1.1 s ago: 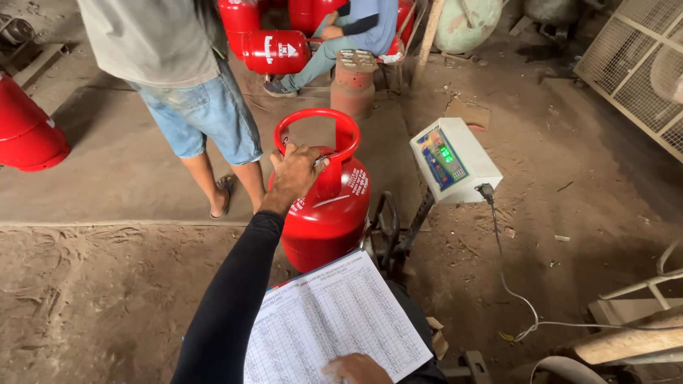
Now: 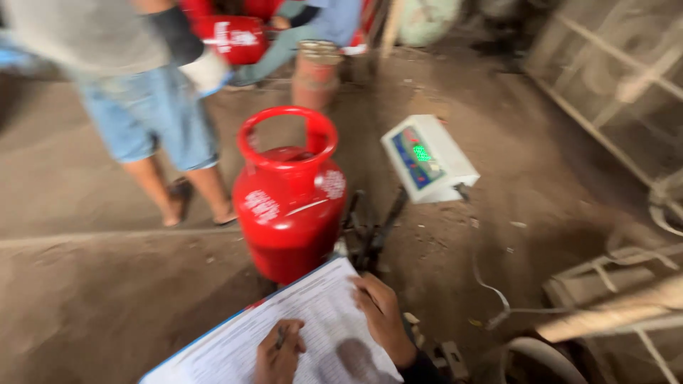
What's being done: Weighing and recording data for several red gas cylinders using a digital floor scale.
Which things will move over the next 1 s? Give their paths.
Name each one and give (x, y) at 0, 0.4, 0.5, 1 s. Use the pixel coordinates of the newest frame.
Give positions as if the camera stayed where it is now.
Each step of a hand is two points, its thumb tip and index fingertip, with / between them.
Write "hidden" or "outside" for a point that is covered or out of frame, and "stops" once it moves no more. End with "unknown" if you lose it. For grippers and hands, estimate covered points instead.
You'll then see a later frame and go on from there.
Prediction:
clipboard with record sheets: (293, 341) (322, 325) (318, 323) (306, 333)
right hand: (354, 292)/(347, 281) (329, 191)/(329, 187) (322, 185)/(322, 182) (333, 190)/(333, 188)

